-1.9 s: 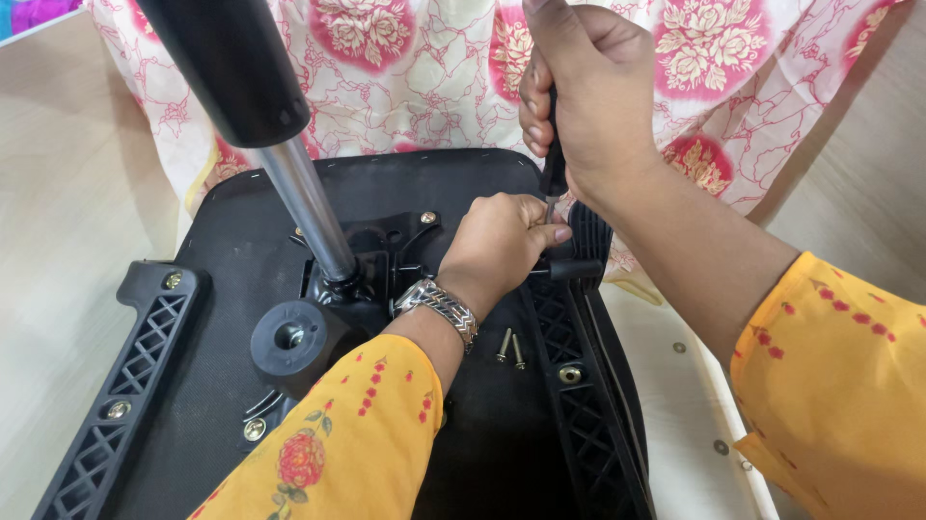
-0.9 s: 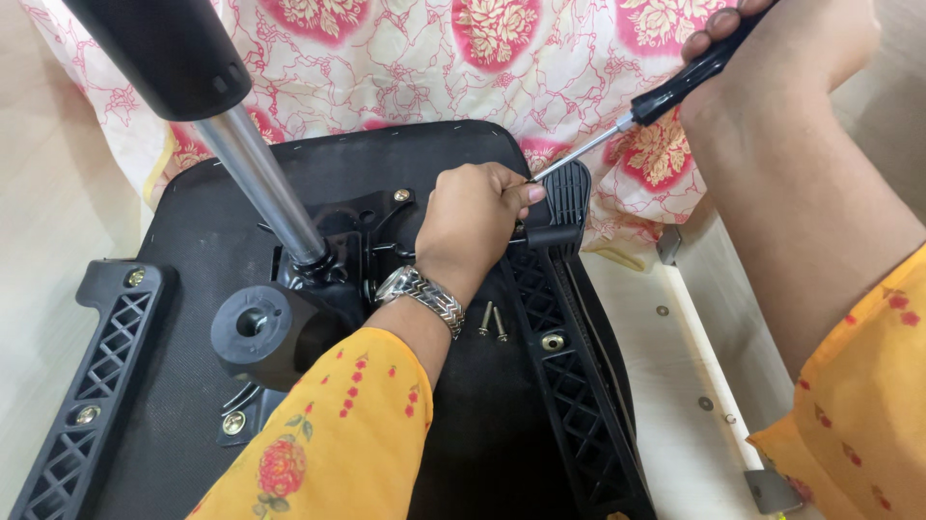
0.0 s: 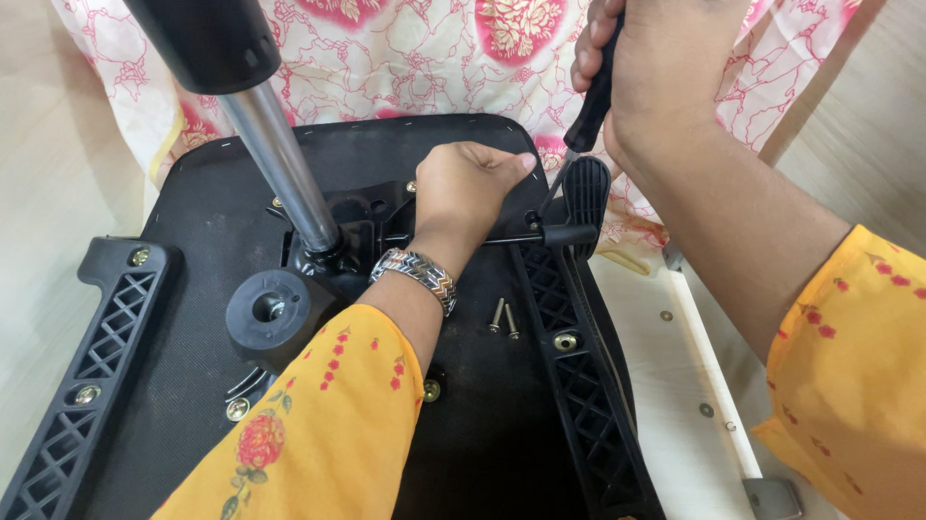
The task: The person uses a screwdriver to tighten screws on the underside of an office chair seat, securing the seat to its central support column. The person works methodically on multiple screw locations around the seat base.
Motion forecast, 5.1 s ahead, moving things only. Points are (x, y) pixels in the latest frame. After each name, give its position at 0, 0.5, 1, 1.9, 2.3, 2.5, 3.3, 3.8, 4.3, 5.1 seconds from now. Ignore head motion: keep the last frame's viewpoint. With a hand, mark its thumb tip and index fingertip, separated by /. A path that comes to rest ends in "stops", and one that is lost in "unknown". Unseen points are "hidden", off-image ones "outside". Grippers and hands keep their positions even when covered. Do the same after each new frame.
black-handled screwdriver: (587, 123) (580, 124) (560, 124) (560, 109) (556, 108) (554, 118) (565, 122) (564, 123) (571, 127) (577, 114)
left hand: (527, 163)/(511, 167) (549, 180)/(542, 174) (545, 180)/(549, 171) (555, 201)/(548, 193) (554, 201)/(548, 193) (556, 200)/(548, 191) (552, 200)/(550, 194) (552, 203)/(545, 197) (550, 207)/(549, 190) (548, 208)/(549, 208)
right hand: outside/(617, 5) outside/(599, 15) outside/(564, 21) outside outside/(551, 8) outside/(561, 24) outside/(559, 16) outside/(572, 41) outside/(608, 53) outside

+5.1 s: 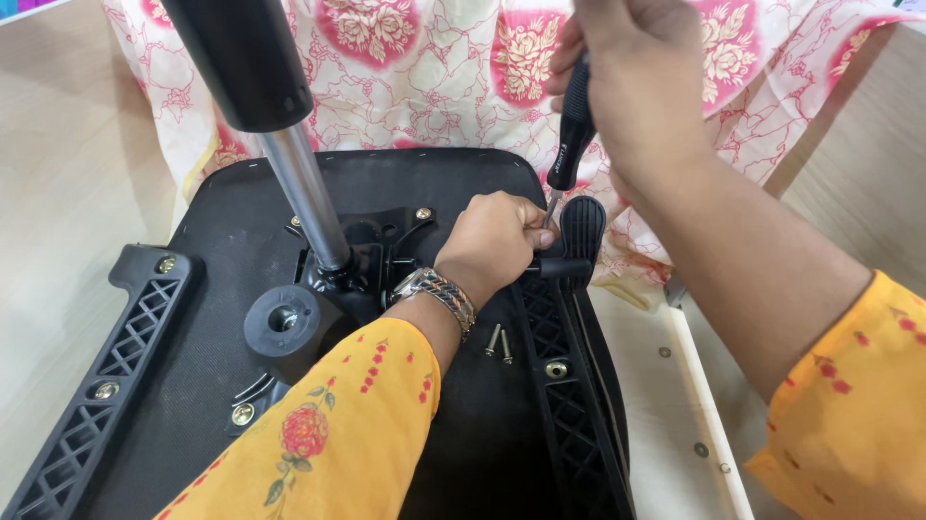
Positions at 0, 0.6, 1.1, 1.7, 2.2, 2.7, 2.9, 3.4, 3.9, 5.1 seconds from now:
left hand: (545, 236)/(547, 236) (546, 238)/(546, 237) (553, 238)/(548, 236) (555, 239)/(539, 236) (554, 238)/(535, 237) (554, 233)/(531, 238) (553, 232)/(530, 237) (552, 236)/(527, 237) (546, 232)/(533, 230) (551, 241)/(526, 240)
right hand: outside/(567, 46) outside/(574, 83) outside/(579, 88) outside/(591, 67) (587, 3)/(581, 87) outside/(574, 83) outside/(581, 68) (575, 12)/(566, 56) outside/(552, 38) (571, 4)/(599, 72)

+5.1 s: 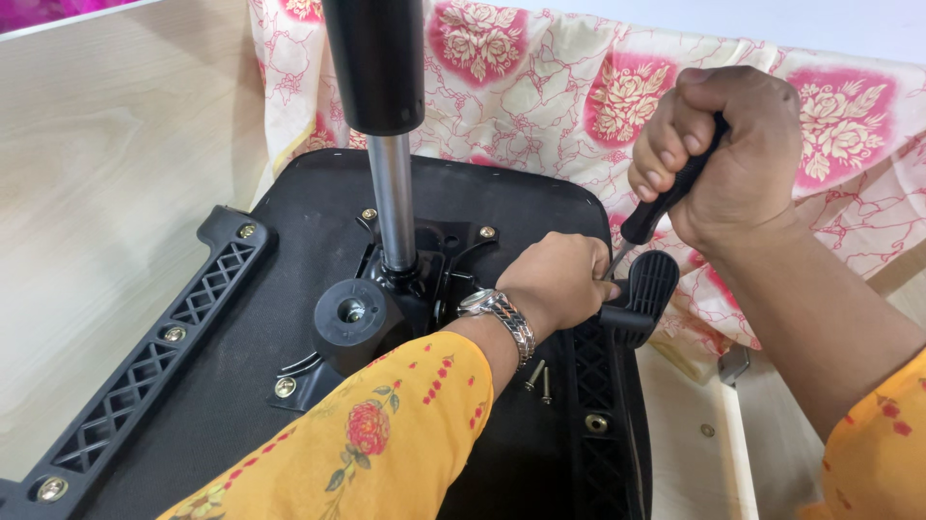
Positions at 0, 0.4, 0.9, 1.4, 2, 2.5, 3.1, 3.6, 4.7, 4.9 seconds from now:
black-handled screwdriver: (653, 209) (631, 215) (653, 216) (639, 209) (642, 216) (639, 221) (641, 219) (629, 214) (627, 210) (667, 207)
left hand: (619, 295)/(592, 288) (618, 295)/(596, 286) (621, 280)/(600, 284) (622, 282)/(596, 286) (620, 283)/(593, 290) (617, 280)/(595, 292) (621, 284)/(601, 285) (621, 279)/(598, 280) (616, 282)/(593, 285) (595, 256)/(602, 247)
right hand: (707, 77)/(719, 147) (673, 89)/(696, 151) (706, 80)/(717, 148) (679, 62)/(665, 103) (683, 79)/(686, 145) (689, 94)/(692, 154) (689, 95)/(702, 160) (650, 94)/(637, 145) (662, 89)/(667, 141) (777, 79)/(736, 128)

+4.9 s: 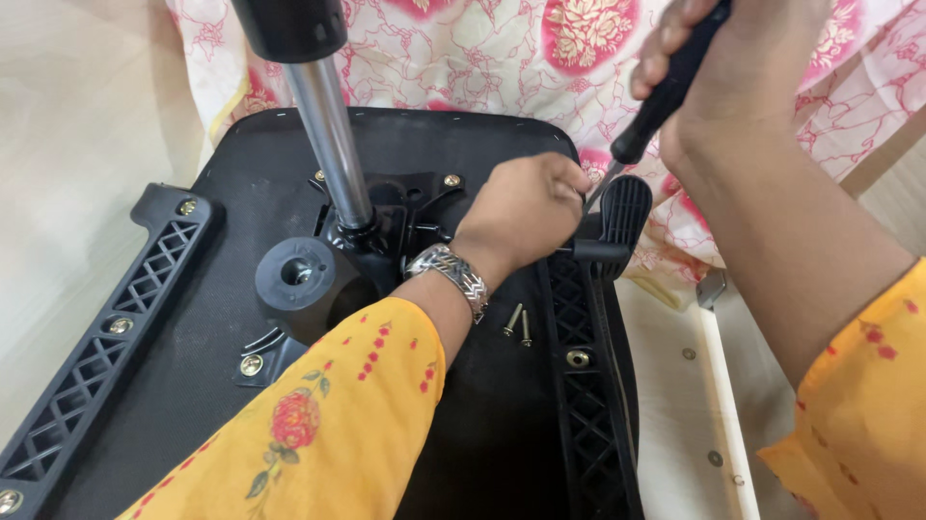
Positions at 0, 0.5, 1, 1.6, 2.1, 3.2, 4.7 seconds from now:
black-handled screwdriver: (644, 127) (715, 129) (741, 136) (545, 339) (632, 361) (672, 348) (645, 159)
left hand: (570, 194)/(577, 184) (595, 191)/(573, 210) (586, 279)/(583, 243) (520, 401)/(512, 336) (496, 381)/(499, 315) (534, 351)/(529, 300) (536, 242)/(542, 226)
right hand: outside/(715, 22) outside/(818, 32) outside/(878, 50) (575, 301)/(557, 249) (698, 326)/(714, 302) (739, 324)/(745, 320) (703, 79)/(692, 80)

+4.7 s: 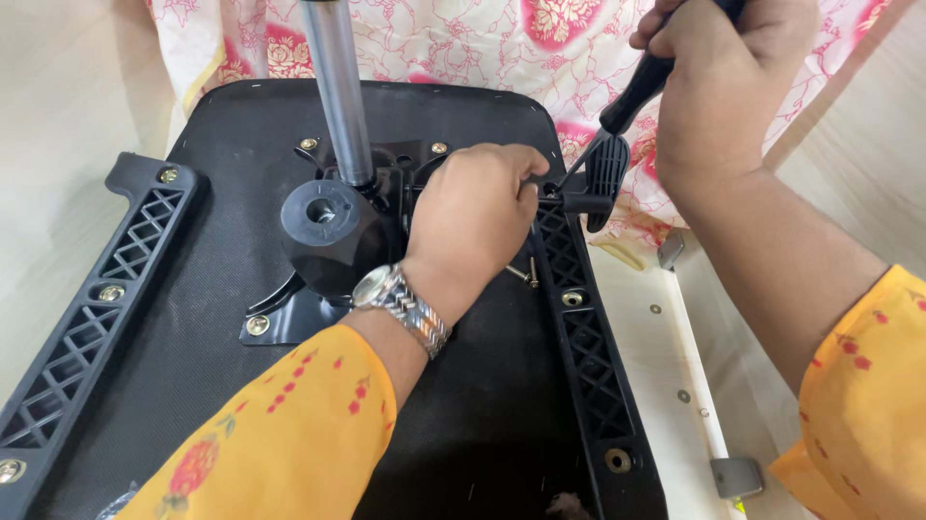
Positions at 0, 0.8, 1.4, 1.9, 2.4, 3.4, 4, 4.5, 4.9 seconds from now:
black-handled screwdriver: (634, 95) (620, 96) (619, 94) (621, 97) (587, 92) (593, 91) (580, 89) (593, 102) (589, 111)
left hand: (532, 185)/(536, 170) (565, 173)/(570, 154) (565, 175)/(569, 158) (568, 191)/(558, 181) (563, 192)/(550, 187) (581, 191)/(555, 183) (574, 190)/(561, 184) (571, 193)/(559, 193) (578, 188)/(551, 189)
right hand: (683, 18)/(676, 17) (659, 29)/(650, 10) (656, 13)/(643, 8) outside/(670, 1) outside outside/(603, 0) outside outside/(638, 25) outside/(629, 32)

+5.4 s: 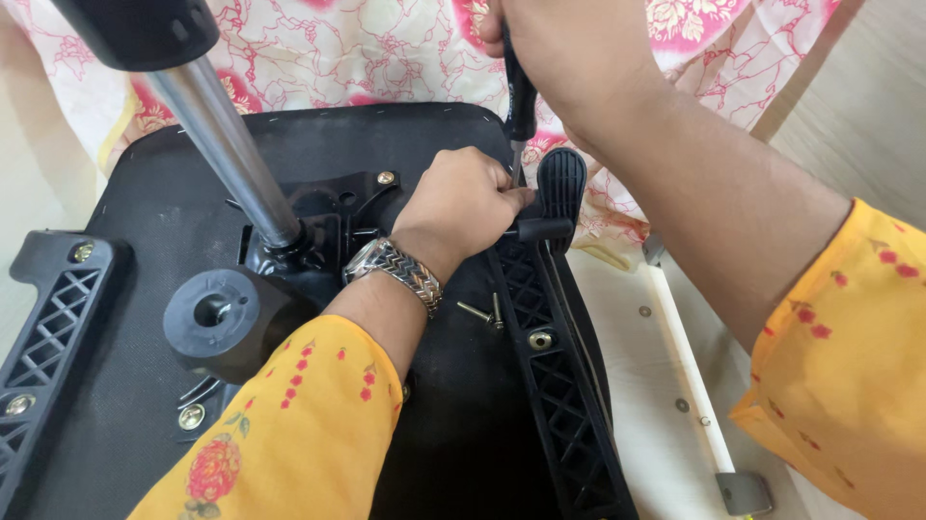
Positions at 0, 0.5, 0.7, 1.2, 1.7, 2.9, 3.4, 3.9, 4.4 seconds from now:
black-handled screwdriver: (521, 105) (530, 109) (525, 121) (547, 107) (540, 111) (547, 110) (539, 108) (521, 107) (516, 112)
left hand: (533, 194)/(508, 202) (535, 202)/(507, 207) (532, 202)/(510, 206) (517, 183)/(517, 171) (534, 193)/(510, 199) (493, 186)/(515, 187) (540, 185)/(534, 169) (531, 180)/(517, 191) (530, 180)/(516, 191)
right hand: outside/(496, 15) outside/(576, 13) outside/(582, 18) outside outside/(544, 9) outside/(570, 14) outside/(576, 29) outside/(494, 8) outside/(517, 24)

